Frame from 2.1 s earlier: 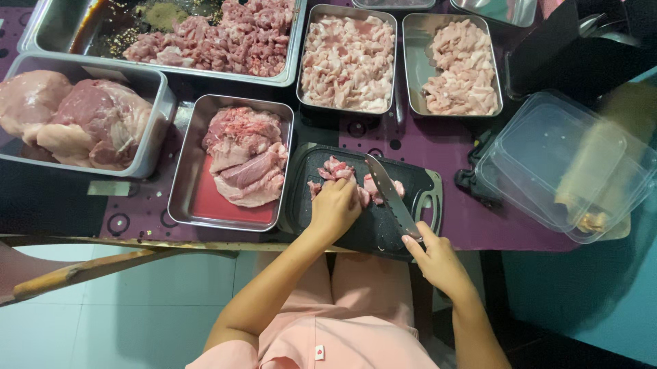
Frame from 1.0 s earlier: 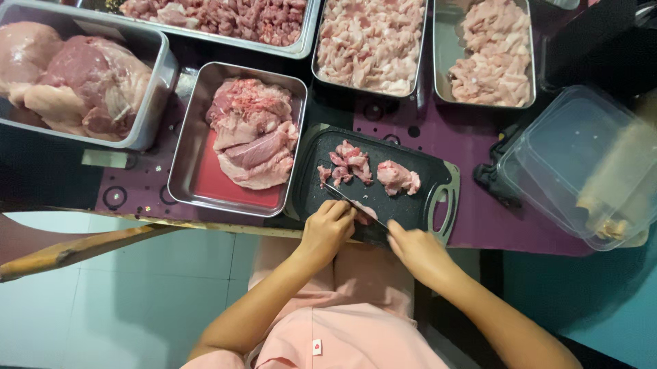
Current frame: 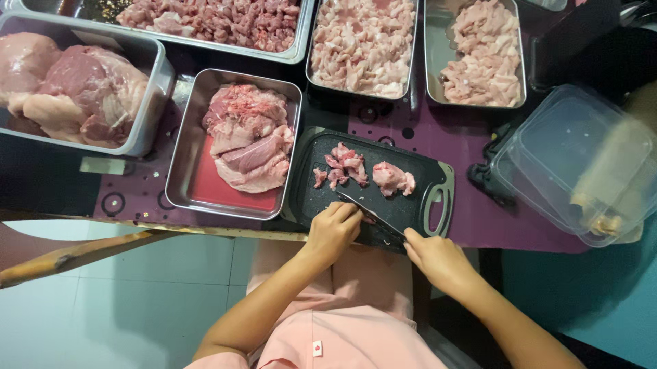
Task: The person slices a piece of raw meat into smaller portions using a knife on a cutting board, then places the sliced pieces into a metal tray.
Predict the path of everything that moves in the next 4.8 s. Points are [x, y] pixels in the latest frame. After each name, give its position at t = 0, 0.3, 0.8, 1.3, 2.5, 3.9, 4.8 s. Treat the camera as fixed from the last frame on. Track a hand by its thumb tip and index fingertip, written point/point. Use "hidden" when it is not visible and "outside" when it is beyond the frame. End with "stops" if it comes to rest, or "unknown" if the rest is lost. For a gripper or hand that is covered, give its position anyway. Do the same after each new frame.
kitchen knife: [378, 217] [345, 194] [375, 219] [397, 168] [367, 145] outside [319, 9]
bunch of sliced raw meat pieces: [344, 166] [344, 166] [344, 166] [350, 163] [330, 112] [223, 8] [257, 2]
left hand: [356, 224]/[361, 214] [358, 224]/[363, 216] [339, 211]/[331, 208] [347, 182]/[341, 175] [326, 101]/[329, 110] [215, 2]/[218, 4] [250, 6]/outside
right hand: [407, 247]/[413, 241] [369, 219]/[374, 210] [402, 254]/[408, 249] [410, 206]/[418, 200] [381, 181]/[376, 174] outside [332, 29]/[340, 22]

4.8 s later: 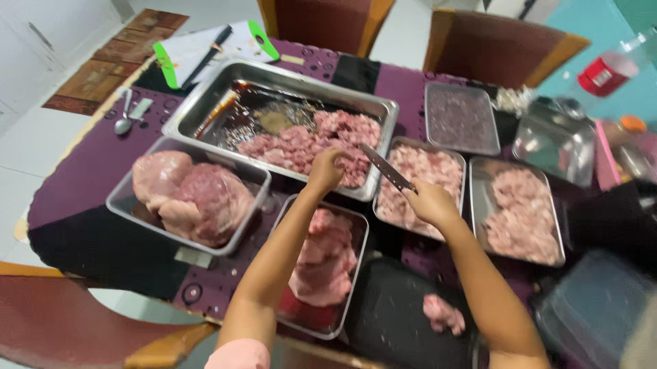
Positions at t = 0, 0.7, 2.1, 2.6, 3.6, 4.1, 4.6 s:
kitchen knife: [395, 176] [505, 345] [461, 351] [427, 318] [414, 300] [459, 332] [432, 341]
fatty chunk of raw meat: [442, 314] [447, 311] [416, 316] [420, 324] [401, 317] [396, 315] [398, 311]
left hand: [341, 166]/[349, 157] [451, 334]/[451, 317] [431, 348]/[427, 323] [423, 340]/[427, 330] [412, 342]/[417, 334] [409, 343]/[406, 319] [413, 332]/[411, 318]
right hand: [405, 193]/[410, 187] outside outside [432, 363]/[442, 355] [428, 339]/[435, 321] outside outside

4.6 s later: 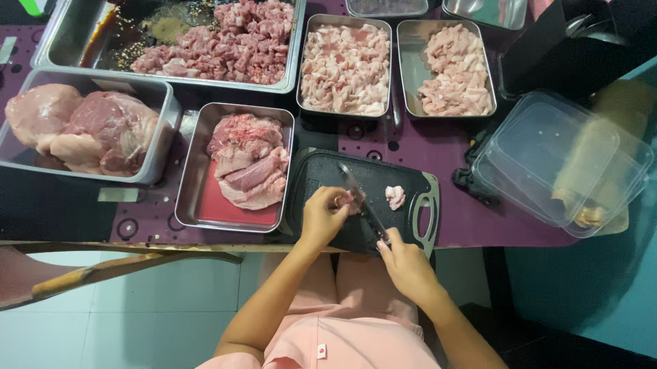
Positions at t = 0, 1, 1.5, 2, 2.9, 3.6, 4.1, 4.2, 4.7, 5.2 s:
kitchen knife: [366, 208] [365, 204] [379, 210] [356, 192] [360, 215] [346, 180] [345, 193] [349, 182] [343, 203] [359, 209]
fatty chunk of raw meat: [348, 201] [365, 226] [372, 221] [369, 225] [349, 204] [348, 206] [348, 212] stops
left hand: [348, 205]/[345, 194] [341, 208]/[341, 202] [368, 235]/[368, 225] [364, 237]/[368, 226] [340, 216]/[343, 202] [340, 219]/[344, 208] [342, 225]/[345, 213] [341, 224]/[343, 212] [340, 226]/[345, 214] [343, 226]/[346, 217]
right hand: [381, 245]/[388, 241] [383, 237]/[383, 213] [400, 245]/[407, 238] [374, 219]/[376, 196] [381, 248]/[388, 243] [363, 203]/[367, 198] [367, 220]/[372, 213] [364, 208]/[369, 199] [366, 233]/[371, 225] [378, 242]/[387, 235]

